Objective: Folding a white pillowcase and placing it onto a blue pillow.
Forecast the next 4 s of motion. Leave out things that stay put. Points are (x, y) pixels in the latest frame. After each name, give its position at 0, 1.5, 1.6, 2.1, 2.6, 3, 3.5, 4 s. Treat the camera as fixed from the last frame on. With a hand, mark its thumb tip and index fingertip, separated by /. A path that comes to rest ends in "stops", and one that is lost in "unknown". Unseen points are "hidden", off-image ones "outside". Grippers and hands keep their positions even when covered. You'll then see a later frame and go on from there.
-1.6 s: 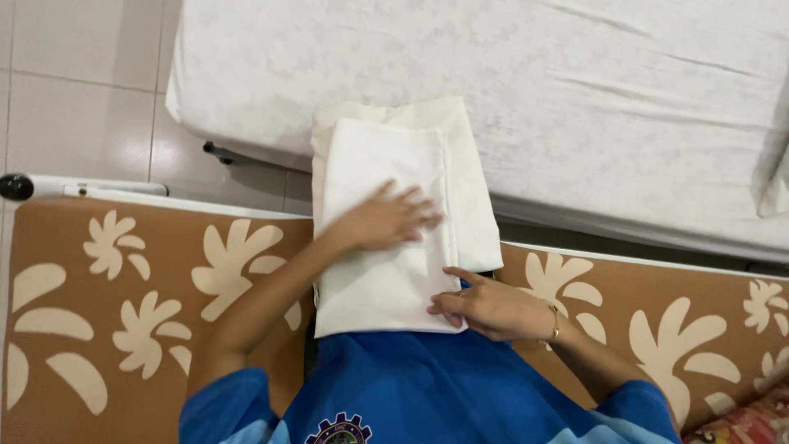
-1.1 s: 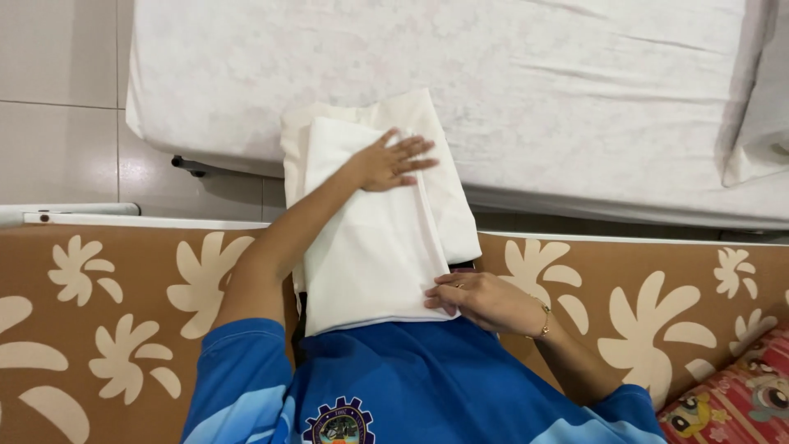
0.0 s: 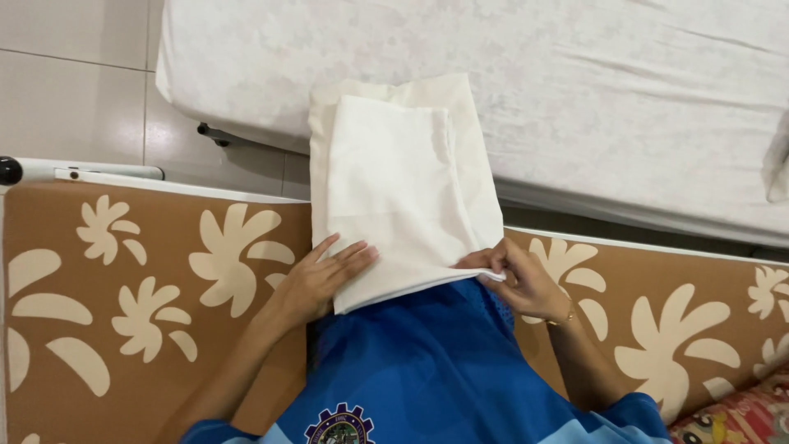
small folded white pillowcase: (397, 203) (396, 192) (396, 193) (400, 195) (399, 195) (398, 194) (400, 191) (395, 187)
left hand: (333, 291)/(380, 255) (348, 145)/(350, 158) (348, 145)/(350, 159) (351, 199)/(346, 202) (349, 217)/(341, 213) (348, 215)/(343, 212) (345, 210)/(341, 207) (352, 141)/(341, 142)
right hand: (482, 276)/(499, 273) (442, 150)/(445, 150) (443, 149)/(446, 147) (466, 171)/(466, 158) (444, 230)/(467, 171) (435, 239)/(460, 167) (455, 234)/(501, 171) (458, 227)/(490, 188)

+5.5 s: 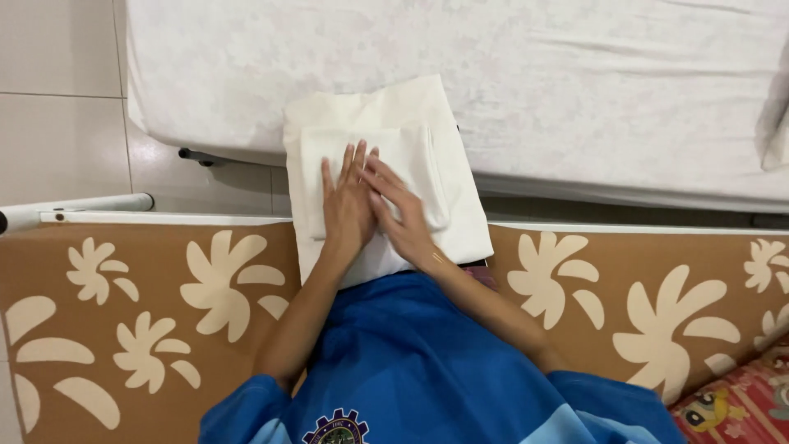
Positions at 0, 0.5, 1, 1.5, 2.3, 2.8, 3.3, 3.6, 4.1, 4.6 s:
small folded white pillowcase: (374, 180) (372, 182) (384, 180) (385, 173) (397, 186) (152, 306) (127, 351) (150, 360) stops
large folded white sheet: (454, 191) (454, 191) (454, 191) (398, 248) (396, 278) outside outside outside stops
left hand: (373, 182)/(367, 148) (374, 176)/(357, 145) (353, 168)/(315, 146) (345, 187)/(294, 177) (354, 186)/(342, 172) (115, 342)/(94, 328) (155, 361)/(108, 387) (175, 257)/(131, 257) (487, 186)/(501, 140) (534, 180)/(562, 136)
right hand: (379, 199)/(365, 170) (379, 180)/(390, 150) (445, 157)/(440, 144) (433, 168)/(476, 127) (441, 189)/(465, 135) (218, 249)/(177, 192) (229, 271)/(204, 243) (252, 234)/(232, 198) (578, 205)/(616, 184) (684, 190)/(730, 178)

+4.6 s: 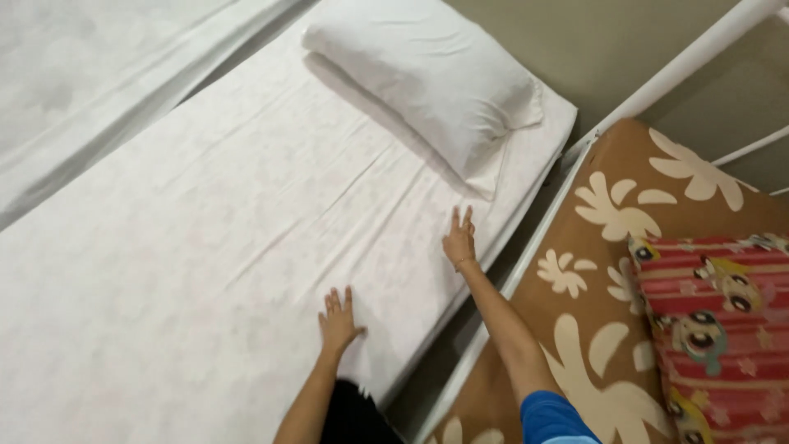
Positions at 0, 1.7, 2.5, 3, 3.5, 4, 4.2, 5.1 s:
loose white pillowcase: (425, 80) outside outside outside outside outside outside outside
left hand: (368, 326)/(349, 285) outside outside outside outside outside outside outside
right hand: (448, 235)/(458, 206) outside outside outside outside/(178, 431) (191, 389)/(188, 367) (219, 348)/(214, 325) outside

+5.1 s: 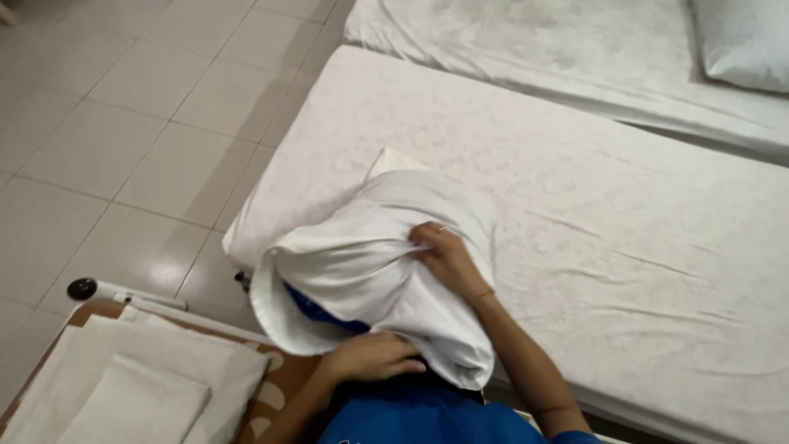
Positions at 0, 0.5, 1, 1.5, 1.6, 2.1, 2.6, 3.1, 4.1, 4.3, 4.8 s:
loose white pillowcase: (394, 265) (421, 265) (428, 250) (411, 222) (407, 215) (425, 255) (435, 247) (435, 235) (411, 203) (416, 201) (430, 191)
blue patterned pillow: (323, 313) (376, 324) (376, 330) (403, 307) (402, 309) (350, 309) (390, 347) (424, 321) (394, 290) (397, 295) (413, 269)
left hand: (418, 352)/(427, 336) (357, 279)/(356, 256) (377, 241)/(359, 257) (372, 258)/(374, 236) (368, 243)/(372, 234) (341, 226)/(341, 216) (395, 337)/(401, 291) (377, 313)/(390, 308) (444, 329)/(451, 315) (446, 332)/(462, 300) (450, 253)/(465, 247)
right hand: (416, 257)/(408, 240) (476, 248)/(474, 243) (401, 288)/(402, 261) (416, 211)/(418, 210) (414, 214)/(416, 210) (352, 362)/(370, 352) (433, 353)/(416, 302) (556, 300)/(554, 281) (445, 222)/(441, 212) (454, 235)/(453, 220) (527, 265)/(534, 264)

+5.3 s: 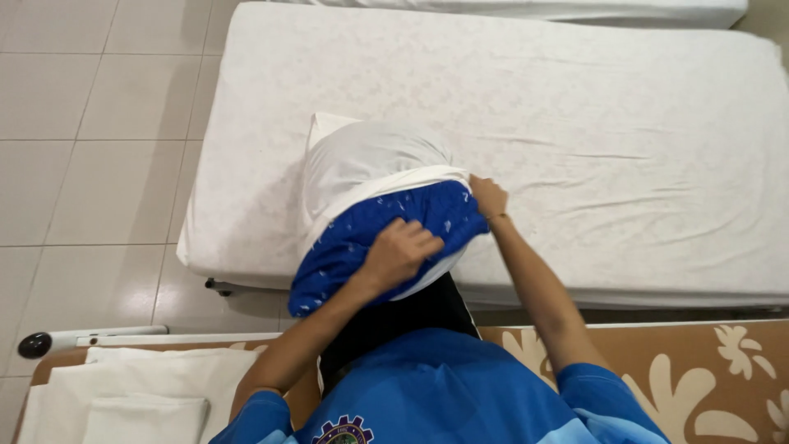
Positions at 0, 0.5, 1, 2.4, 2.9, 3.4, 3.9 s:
loose white pillowcase: (372, 160) (365, 171) (363, 185) (387, 128) (388, 150) (380, 138) (380, 153)
blue patterned pillow: (385, 244) (385, 269) (371, 286) (386, 242) (377, 262) (374, 257) (368, 264)
left hand: (424, 248)/(435, 244) (307, 248)/(304, 239) (288, 268)/(287, 263) (366, 227)/(361, 233) (334, 219)/(318, 215) (348, 218)/(333, 224) (430, 240)/(418, 211)
right hand: (471, 185)/(473, 186) (421, 222)/(414, 200) (304, 297)/(305, 290) (377, 154)/(376, 145) (318, 211)/(318, 186) (346, 149)/(339, 141) (426, 209)/(433, 195)

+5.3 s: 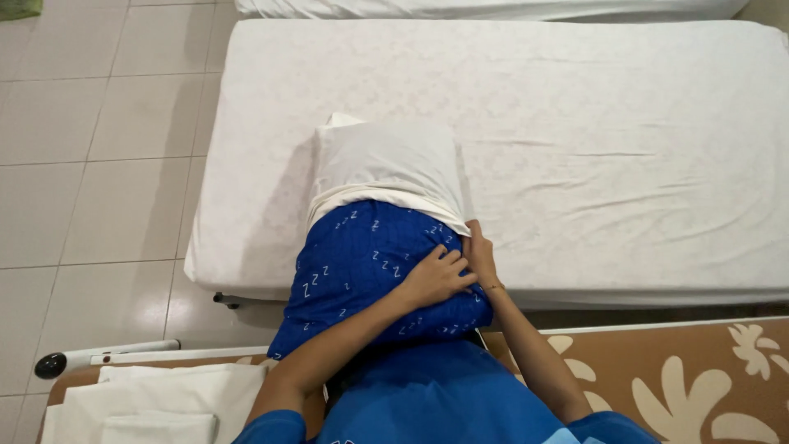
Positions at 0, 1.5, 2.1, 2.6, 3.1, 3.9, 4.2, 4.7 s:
loose white pillowcase: (387, 170) (348, 199) (382, 159) (366, 129) (344, 195) (351, 171) (353, 188) (348, 192)
blue patterned pillow: (380, 274) (366, 311) (397, 283) (387, 250) (342, 305) (358, 274) (371, 295) (392, 312)
left hand: (466, 291)/(473, 276) (275, 268)/(271, 265) (389, 254)/(383, 248) (369, 248)/(355, 244) (309, 274)/(299, 231) (327, 171)/(320, 167) (335, 180)/(328, 177) (402, 230)/(405, 214)
right hand: (466, 233)/(468, 224) (276, 250)/(289, 237) (362, 214)/(365, 203) (352, 151)/(352, 146) (360, 289)/(347, 258) (352, 287)/(348, 282) (353, 334)/(351, 323) (422, 235)/(412, 209)

